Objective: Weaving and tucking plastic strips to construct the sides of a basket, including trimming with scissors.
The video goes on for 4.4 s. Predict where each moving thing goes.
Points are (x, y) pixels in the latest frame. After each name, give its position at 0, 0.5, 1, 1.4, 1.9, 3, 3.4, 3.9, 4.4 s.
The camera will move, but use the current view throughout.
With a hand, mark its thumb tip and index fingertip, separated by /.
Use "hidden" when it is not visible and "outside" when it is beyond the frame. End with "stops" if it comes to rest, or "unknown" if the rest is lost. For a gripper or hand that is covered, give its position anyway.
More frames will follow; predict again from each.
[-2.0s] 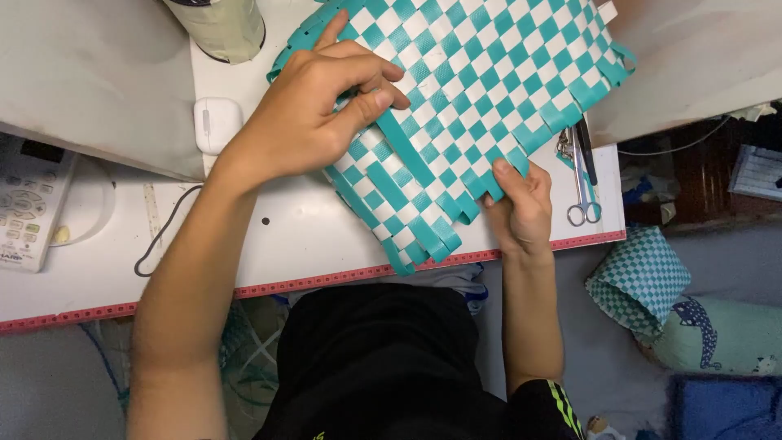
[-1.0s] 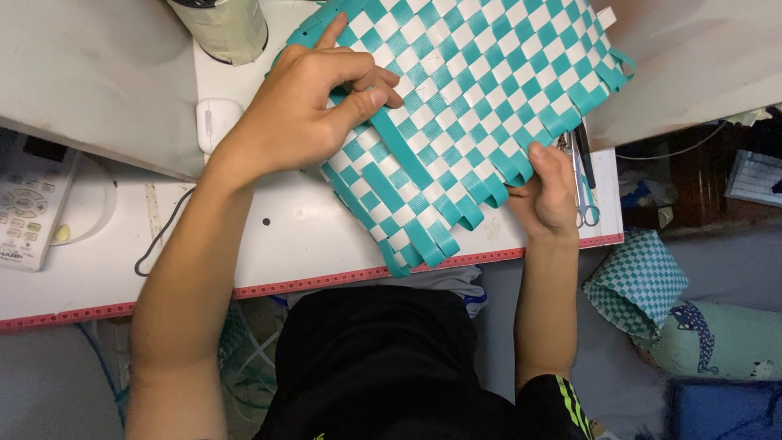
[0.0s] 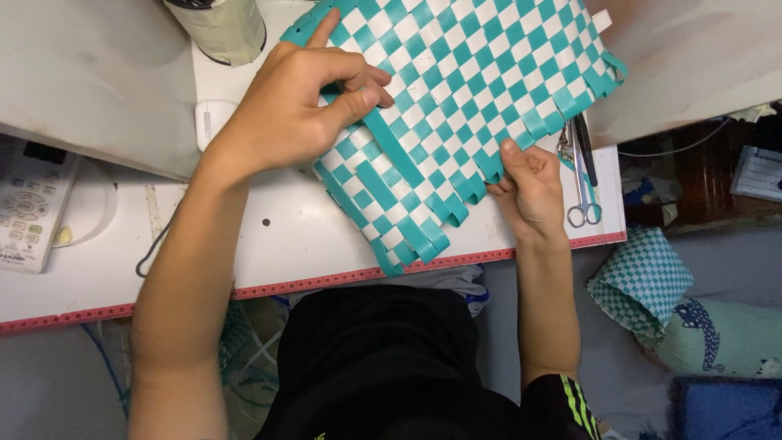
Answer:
teal and white woven basket: (452, 105) (451, 105) (438, 104) (440, 103) (443, 101) (439, 101) (445, 101) (433, 97) (421, 94)
left hand: (377, 92)/(386, 106) (375, 90)/(383, 105) (374, 89)/(380, 105) (373, 91)/(382, 105) (368, 82)/(372, 105) (369, 84)/(373, 102) (366, 79)/(370, 99) (379, 99)/(356, 115) (395, 100)/(370, 92)
right hand: (506, 142)/(532, 180) (563, 129)/(551, 153) (522, 124)/(553, 169) (523, 118)/(543, 158) (566, 108)/(573, 140) (572, 85)/(576, 102) (583, 162)/(600, 148) (366, 146)/(375, 136) (428, 174)/(419, 208)

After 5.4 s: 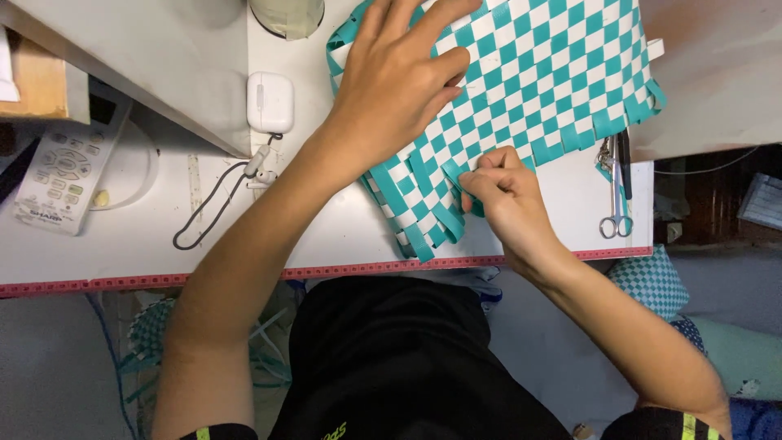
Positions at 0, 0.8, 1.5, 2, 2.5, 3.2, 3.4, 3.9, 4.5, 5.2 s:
left hand: (460, 75)/(447, 74) (459, 54)/outside (460, 57)/outside (458, 60)/outside (458, 57)/outside stops
right hand: (462, 174)/(466, 208) (460, 176)/(477, 209) (463, 169)/(495, 198) (465, 171)/(486, 196) (470, 162)/(479, 184) (466, 160)/(471, 180) (469, 165)/(474, 182) (470, 155)/(454, 178) (463, 159)/(479, 177) (466, 157)/(484, 184)

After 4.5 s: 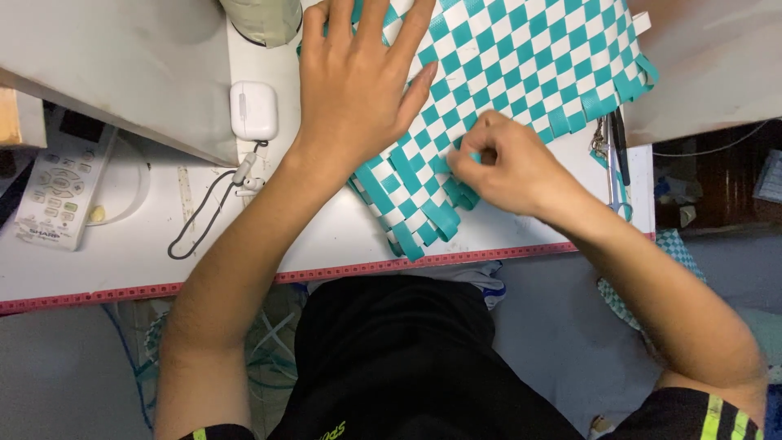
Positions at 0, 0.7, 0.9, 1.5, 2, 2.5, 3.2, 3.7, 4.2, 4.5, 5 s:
right hand: (448, 154)/(465, 171) (451, 151)/(470, 178) (452, 146)/(468, 177) (450, 150)/(470, 178) (452, 133)/(461, 167) (446, 157)/(438, 142) (467, 158)/(450, 153) (454, 153)/(446, 161) (435, 152)/(441, 162) (439, 145)/(445, 199) (424, 155)/(439, 177)

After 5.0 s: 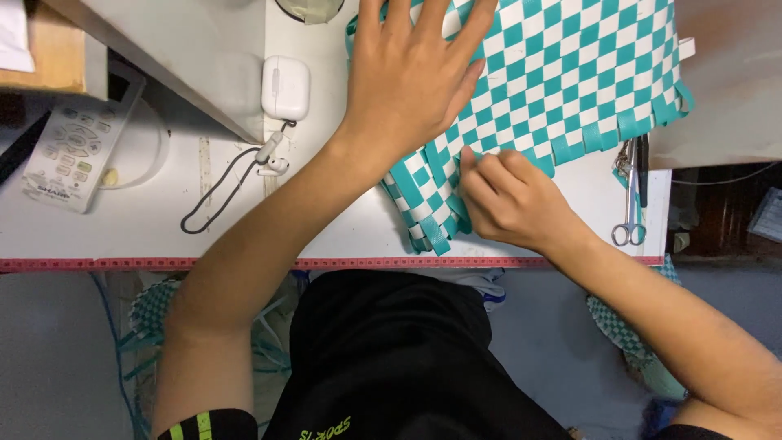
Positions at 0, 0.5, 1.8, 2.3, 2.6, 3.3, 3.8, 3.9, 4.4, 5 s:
right hand: (462, 154)/(474, 179) (465, 154)/(468, 170) (457, 151)/(469, 191) (452, 159)/(452, 149) (452, 143)/(462, 166) (479, 170)/(469, 156) (486, 169)/(471, 161) (489, 169)/(473, 162) (467, 163)/(466, 155) (456, 151)/(453, 137)

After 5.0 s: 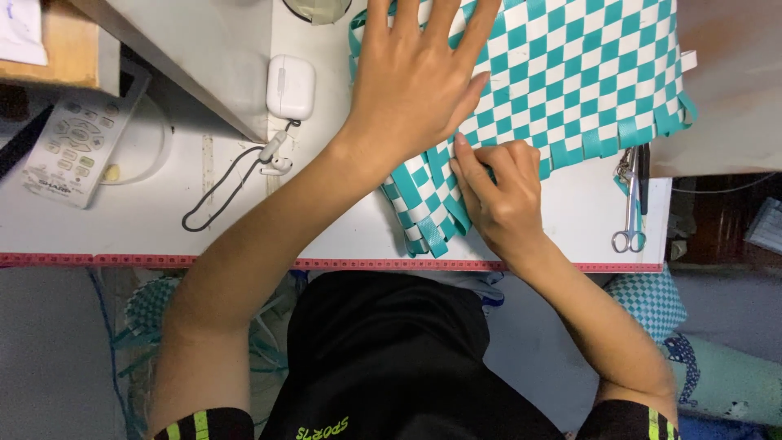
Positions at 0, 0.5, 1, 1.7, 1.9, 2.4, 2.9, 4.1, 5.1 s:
left hand: (490, 58)/outside (497, 51)/outside (490, 52)/outside (491, 46)/outside (490, 52)/outside (490, 46)/outside (470, 49)/outside (492, 89)/(448, 100) (444, 45)/(487, 51)
right hand: (459, 152)/(457, 139) (490, 179)/(487, 164) (474, 167)/(458, 158) (446, 173)/(451, 157) (483, 147)/(465, 144) (456, 145)/(460, 128) (457, 121)/(461, 125) (473, 98)/(474, 102) (489, 145)/(480, 139)

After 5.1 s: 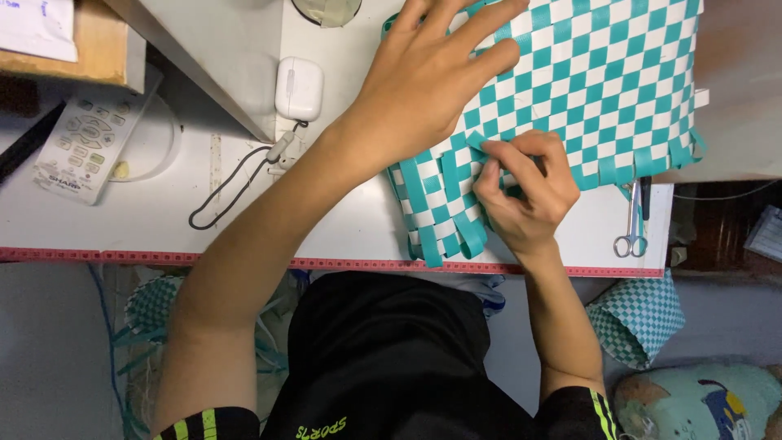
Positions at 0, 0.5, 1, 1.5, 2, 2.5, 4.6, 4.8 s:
teal and white woven basket: (530, 105) (536, 104) (536, 102) (535, 97) (532, 95) (532, 98) (526, 82) (530, 85)
left hand: (454, 53)/(496, 60) (446, 59)/(495, 64) (449, 51)/(490, 66) (452, 50)/(493, 61) (451, 63)/(486, 68) (460, 60)/(489, 71) (454, 31)/outside (459, 36)/outside
right hand: (496, 151)/(487, 145) (499, 160)/(491, 154) (490, 153)/(484, 141) (477, 141)/(475, 132) (466, 141)/(470, 122) (483, 150)/(482, 138) (452, 92)/(467, 96) (465, 60)/(476, 69)

